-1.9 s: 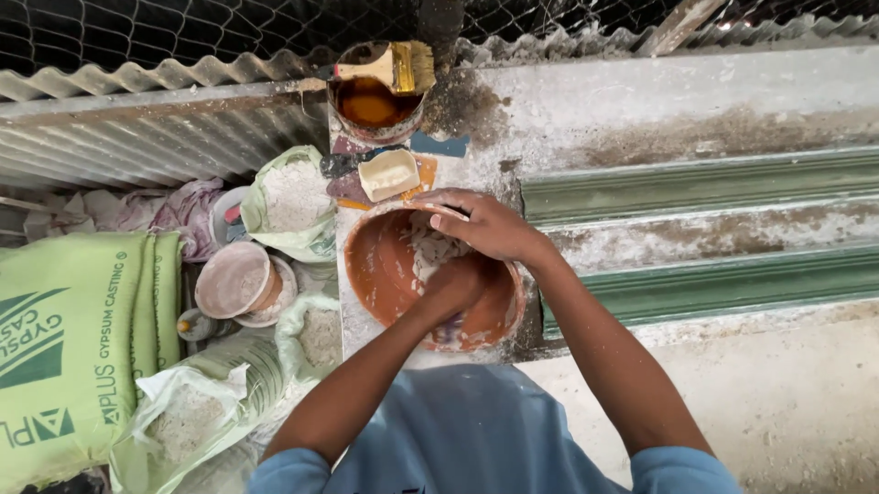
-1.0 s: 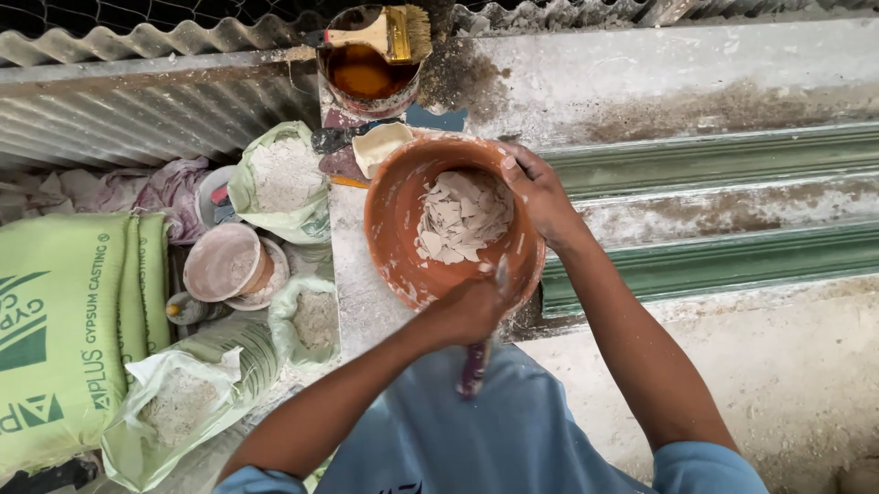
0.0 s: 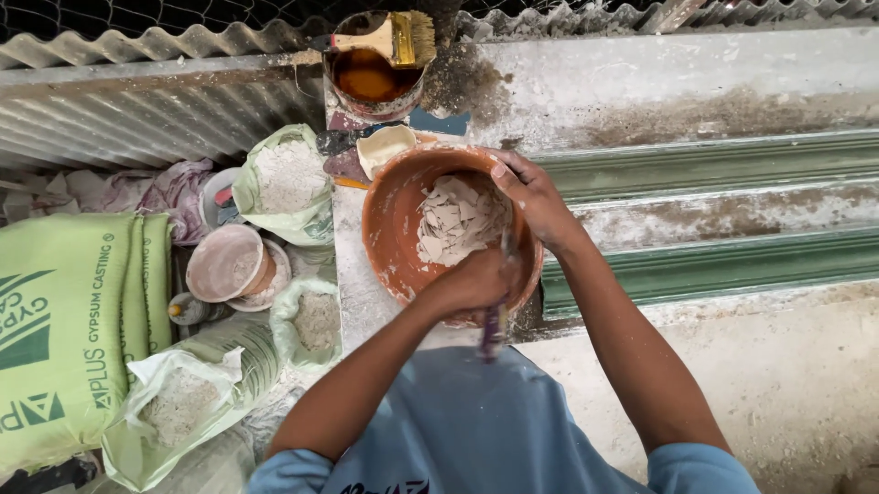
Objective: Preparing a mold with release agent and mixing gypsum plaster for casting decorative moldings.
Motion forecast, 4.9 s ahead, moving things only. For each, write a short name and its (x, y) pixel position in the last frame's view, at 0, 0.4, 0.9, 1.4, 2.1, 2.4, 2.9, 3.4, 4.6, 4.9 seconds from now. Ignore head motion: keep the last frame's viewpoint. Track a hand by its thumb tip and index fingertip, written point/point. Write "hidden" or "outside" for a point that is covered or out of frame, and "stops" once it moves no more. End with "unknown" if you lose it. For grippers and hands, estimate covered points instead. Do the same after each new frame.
orange plastic bucket: (452, 233) (448, 217) (440, 225) (445, 225) (440, 224) (443, 226) (441, 220) (439, 219) (449, 221) (462, 224)
putty knife with purple and yellow handle: (500, 295) (454, 322) (418, 326) (398, 282) (373, 226) (363, 203) (365, 187) (355, 195) (403, 238) (435, 226)
left hand: (510, 267)/(499, 282) (471, 286)/(462, 291) (432, 301)/(433, 298) (405, 293)/(403, 293) (409, 268)/(416, 260) (375, 208)/(388, 195) (381, 178)/(384, 169) (383, 178)/(389, 167) (401, 249)/(399, 241) (449, 234)/(444, 233)
right hand: (493, 171)/(481, 156) (489, 150)/(480, 137) (475, 154)/(469, 138) (481, 151)/(473, 136) (466, 156)/(459, 139) (461, 156)/(454, 141) (459, 149)/(450, 134) (452, 146)/(449, 133) (471, 150)/(466, 136) (509, 157)/(504, 148)

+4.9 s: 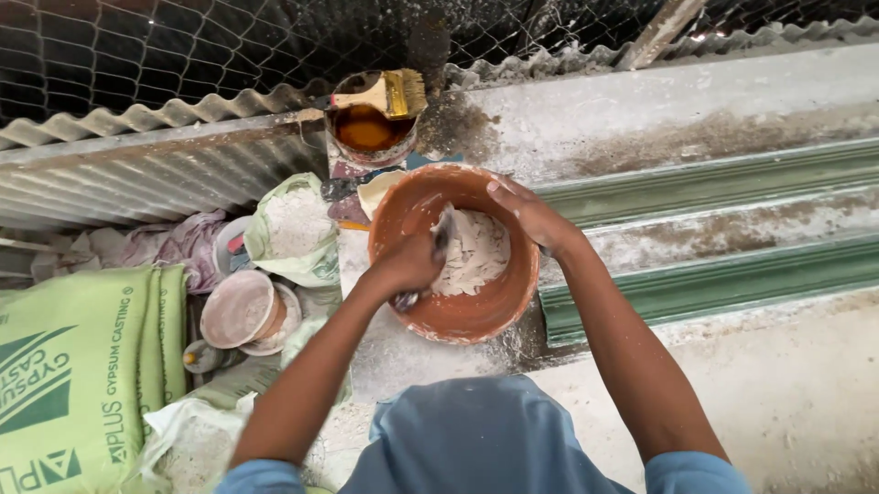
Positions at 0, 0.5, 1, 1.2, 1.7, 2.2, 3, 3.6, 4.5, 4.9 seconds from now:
orange plastic bucket: (453, 252) (483, 279) (425, 303) (416, 310) (399, 313) (403, 325) (406, 317) (410, 314) stops
putty knife with purple and yellow handle: (427, 257) (459, 256) (461, 315) (447, 323) hidden hidden (453, 330) (448, 303) (420, 281) (404, 270)
left hand: (441, 263)/(436, 262) (463, 273)/(461, 261) (463, 320)/(467, 311) (456, 292)/(467, 298) (443, 313)/(445, 320) (442, 327)/(440, 323) (439, 342)/(439, 335) (438, 330)/(439, 330) (412, 305)/(424, 296) (399, 280)/(410, 271)
right hand: (491, 187)/(488, 178) (523, 217)/(519, 189) (441, 263)/(427, 228) (433, 276)/(427, 240) (399, 303)/(398, 269) (405, 295)/(406, 263) (415, 282)/(418, 247) (426, 281)/(428, 247) (432, 275)/(437, 244) (430, 270)/(439, 242)

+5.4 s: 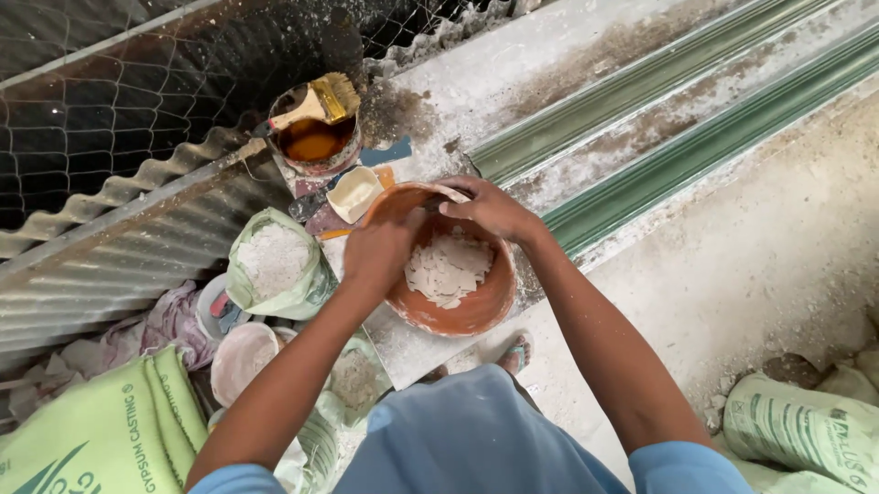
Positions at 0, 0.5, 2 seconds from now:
orange plastic bucket: (439, 258) (474, 251) (338, 490)
putty knife with purple and yellow handle: (409, 220) (377, 207) (381, 223)
left hand: (401, 239)/(414, 226) (379, 234)/(376, 207) outside
right hand: (441, 211)/(434, 188) (526, 238)/(532, 210) (412, 431)/(392, 429)

